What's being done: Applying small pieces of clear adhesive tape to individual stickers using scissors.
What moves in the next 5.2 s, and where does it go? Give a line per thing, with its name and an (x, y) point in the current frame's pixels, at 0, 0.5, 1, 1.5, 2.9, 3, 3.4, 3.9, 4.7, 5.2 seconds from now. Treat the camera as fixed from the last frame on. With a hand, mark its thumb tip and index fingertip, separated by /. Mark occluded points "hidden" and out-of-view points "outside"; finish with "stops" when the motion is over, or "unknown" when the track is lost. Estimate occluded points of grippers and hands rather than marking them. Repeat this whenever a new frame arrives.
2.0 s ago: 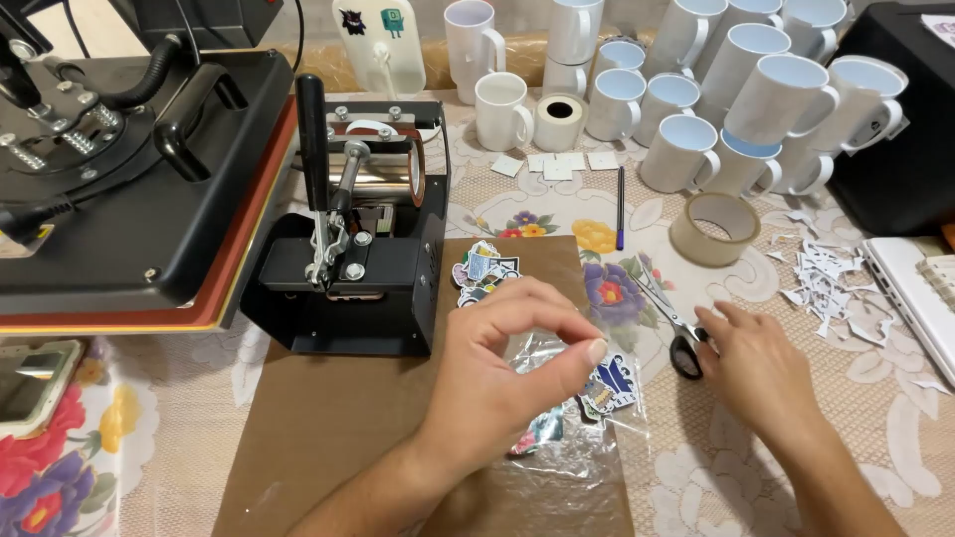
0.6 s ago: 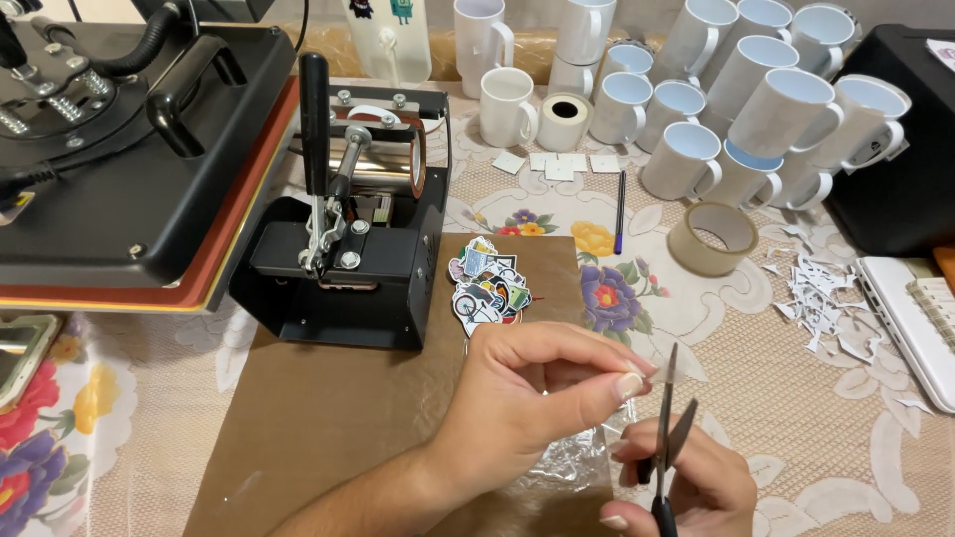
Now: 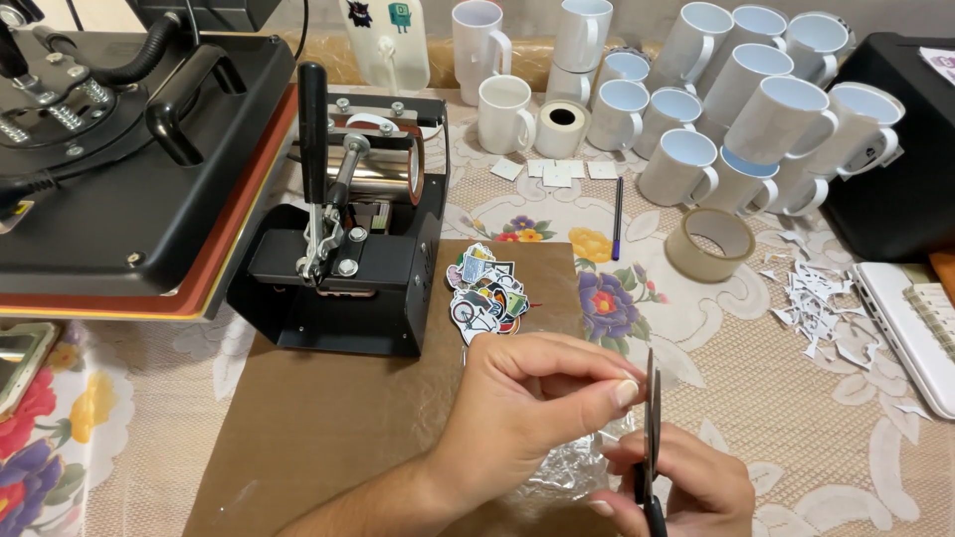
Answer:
black-handled scissors: (651, 447) (651, 448) (671, 444) (661, 429) (686, 354) stops
small piece of clear tape: (645, 383) (644, 383) (629, 385) (604, 369) (509, 325) (500, 323) (485, 316) (489, 313) (514, 312) (568, 312)
bicycle sticker: (475, 312) (475, 312) (475, 312) (475, 312) (475, 312) (475, 312) (462, 325) (522, 256) (541, 270) (541, 270)
burger sticker: hidden hidden hidden hidden hidden hidden hidden (430, 346) (533, 307) (576, 291)
left hand: (629, 393)/(631, 377) (630, 393)/(634, 377) (625, 390)/(620, 386) (596, 374)/(598, 306) (496, 335)/(414, 194) (493, 331)/(398, 190) (480, 324)/(391, 189) (483, 321)/(388, 191) (500, 314)/(423, 170) (557, 319)/(499, 200)
right hand: (586, 494)/(614, 450) (587, 488)/(616, 450) (618, 440)/(646, 429) (713, 474)/(690, 420) (531, 347)/(529, 342) (488, 327)/(502, 313) (500, 306)/(501, 309) (534, 274)/(569, 292) (490, 348)/(488, 343) (605, 308)/(582, 352)

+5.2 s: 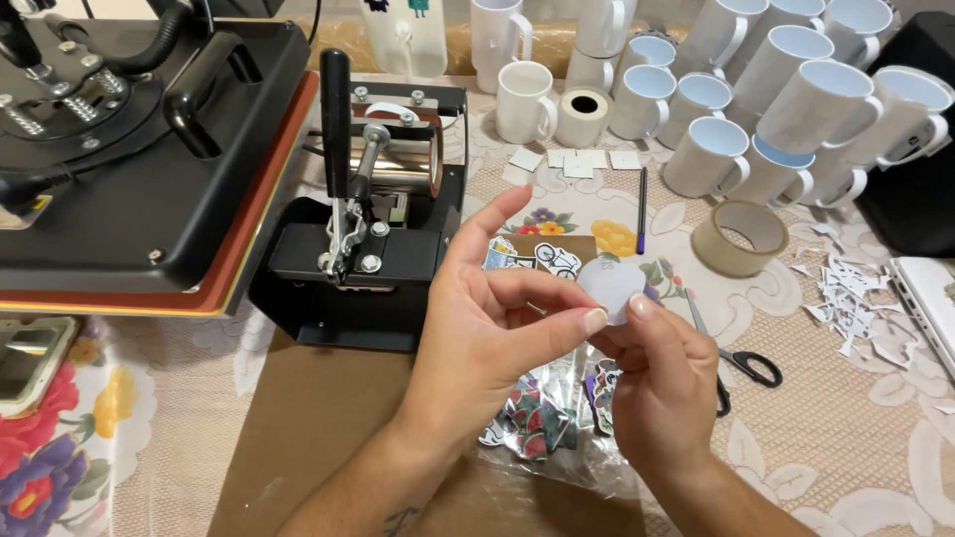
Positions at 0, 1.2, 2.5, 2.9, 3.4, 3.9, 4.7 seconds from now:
burger sticker: (612, 286) (617, 320) (603, 396) (610, 417) (623, 413) stops
green cartoon sticker: hidden hidden (584, 300) (584, 300) (584, 300) (538, 298) (610, 357)
left hand: (598, 317)/(530, 191) (630, 333)/(507, 178) (695, 454)/(682, 410) (666, 425)/(684, 433) (536, 273)/(551, 251) (552, 315)/(523, 306) (599, 350)/(607, 338)
right hand: (638, 304)/(613, 348) (648, 343)/(611, 348) (770, 463)/(728, 453) (786, 488)/(719, 450) (668, 392)/(681, 387) (640, 373)/(648, 363) (622, 386)/(621, 384)

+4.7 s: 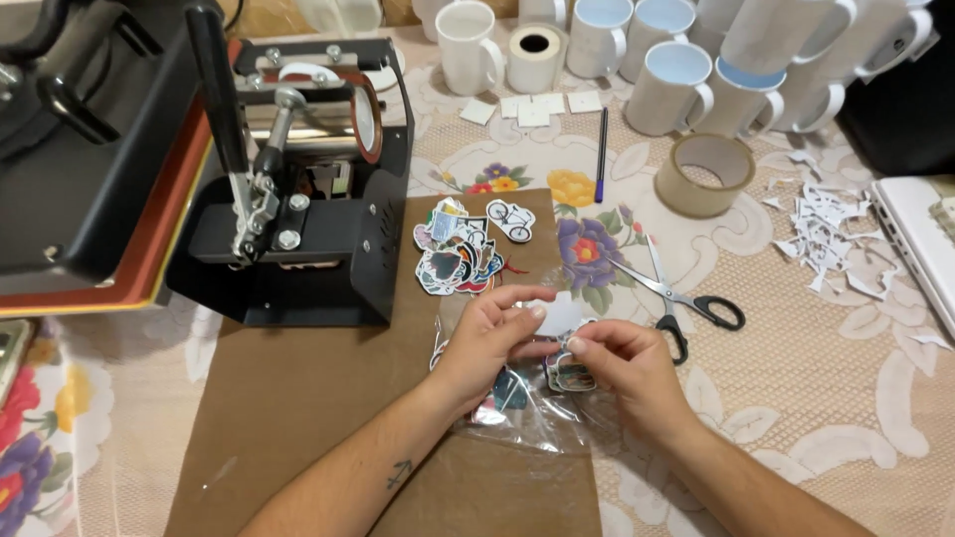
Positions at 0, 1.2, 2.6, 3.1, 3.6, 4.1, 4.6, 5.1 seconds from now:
green cartoon sticker: (558, 316) (568, 326) (576, 358) (572, 362) (570, 364) (566, 362) (639, 285) (667, 279)
small stack of stickers: (571, 365) (571, 365) (571, 365) (574, 354) (572, 356) (574, 364) (635, 298) (661, 292)
left hand: (543, 311)/(555, 297) (560, 317)/(578, 303) (580, 390)/(593, 330) (561, 393)/(540, 331) (561, 387)/(536, 334) (555, 384)/(531, 333) (320, 315)/(310, 287) (320, 288)/(284, 260)
right hand: (572, 345)/(573, 343) (577, 332)/(587, 334) (610, 314)/(607, 295) (582, 382)/(551, 308) (575, 380)/(567, 327) (574, 377)/(564, 344) (625, 293)/(626, 283) (653, 284)/(659, 275)

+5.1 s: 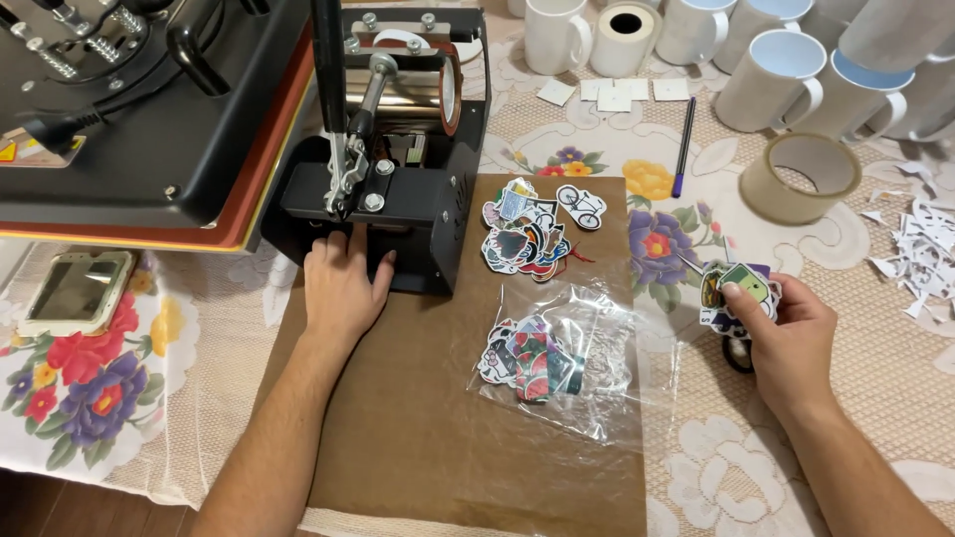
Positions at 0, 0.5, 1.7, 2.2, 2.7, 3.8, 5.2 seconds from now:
green cartoon sticker: (745, 285) (737, 289) (735, 291) (731, 294) (729, 291) (724, 293) (715, 299)
small stack of stickers: (739, 297) (733, 300) (728, 304) (723, 306) (719, 305) (715, 308) (709, 313)
left hand: (389, 254)/(358, 223) (395, 255)/(354, 231) (416, 248)/(364, 216) (413, 238)/(374, 190) (428, 222)/(396, 189) (429, 230)/(413, 215) (409, 272)/(346, 240)
right hand: (728, 289)/(736, 279) (723, 293)/(730, 282) (719, 294)/(729, 284) (714, 297)/(727, 287) (713, 296)/(725, 288) (710, 297)/(722, 287) (701, 303)/(715, 295)

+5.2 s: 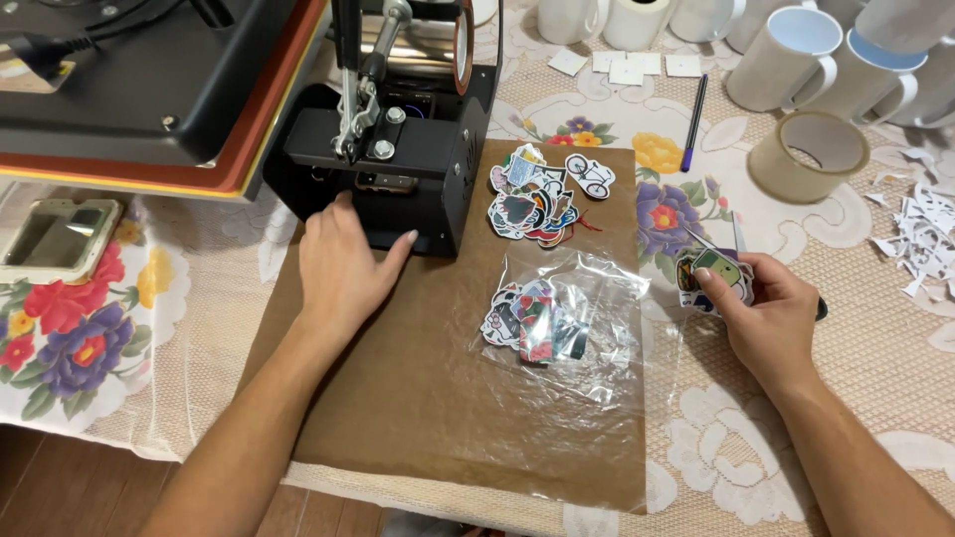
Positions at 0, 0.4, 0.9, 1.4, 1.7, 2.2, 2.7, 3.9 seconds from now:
green cartoon sticker: (716, 270) (715, 269) (712, 270) (742, 254) (759, 250) (756, 251) (747, 254) (742, 253)
small stack of stickers: (713, 279) (712, 278) (709, 279) (734, 268) (748, 263) (746, 267) (739, 270) (736, 269)
clear plastic bag of stickers: (563, 324) (563, 324) (563, 324) (572, 302) (569, 346) stops
smartphone with pinkish case: (394, 157) (391, 165) (381, 189) stops
left hand: (409, 235)/(344, 200) (417, 184)/(354, 179) (414, 238)/(347, 203) (680, 368)/(690, 367) (674, 333)/(666, 344) (655, 347)/(674, 341) (647, 336)/(665, 330) (665, 320)/(665, 329)
right hand: (702, 274)/(716, 266) (702, 272)/(717, 270) (699, 274)/(715, 271) (725, 259)/(730, 255) (743, 247)/(750, 243) (740, 251)/(741, 254) (730, 255)/(732, 258) (725, 256)/(728, 259)

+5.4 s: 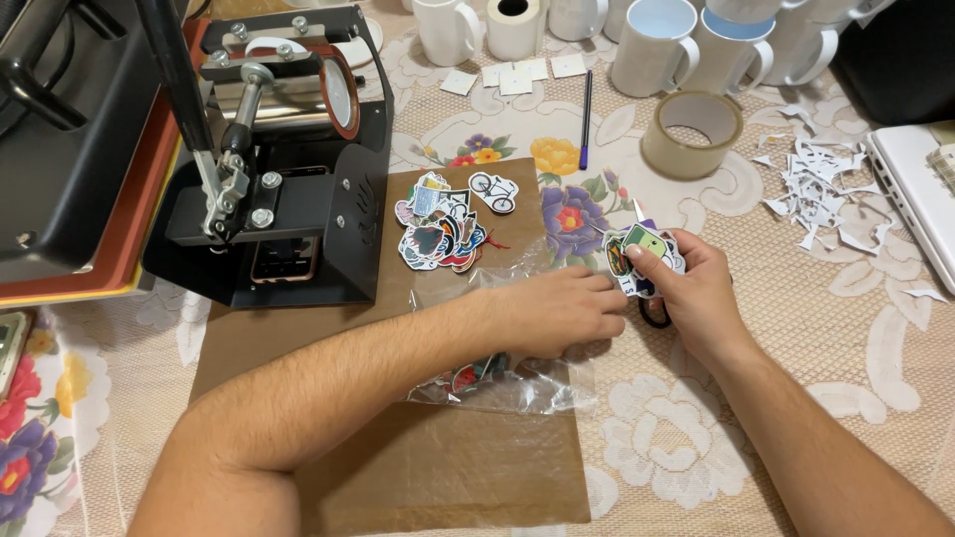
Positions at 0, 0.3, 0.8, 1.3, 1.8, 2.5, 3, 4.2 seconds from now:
green cartoon sticker: (646, 243) (652, 239) (651, 240) (634, 262) (595, 302) hidden hidden hidden
small stack of stickers: (642, 258) (647, 255) (648, 255) (628, 280) (598, 318) hidden hidden hidden
clear plastic bag of stickers: (504, 365) (505, 361) (498, 357) (487, 358) (468, 363) (447, 379) (429, 367) (515, 356)
left hand: (573, 335)/(603, 329) (582, 337)/(600, 327) (577, 313)/(583, 326) (561, 307)/(563, 311) (547, 300)/(541, 308) (542, 312)/(532, 315) (501, 306)/(474, 302) (373, 312)/(369, 326)
right hand: (628, 250)/(634, 249) (637, 243)/(644, 245) (636, 245)/(642, 246) (617, 265)/(608, 261) (578, 314)/(572, 307) (484, 322)/(478, 328) (484, 311)/(484, 324) (656, 310)/(654, 231)

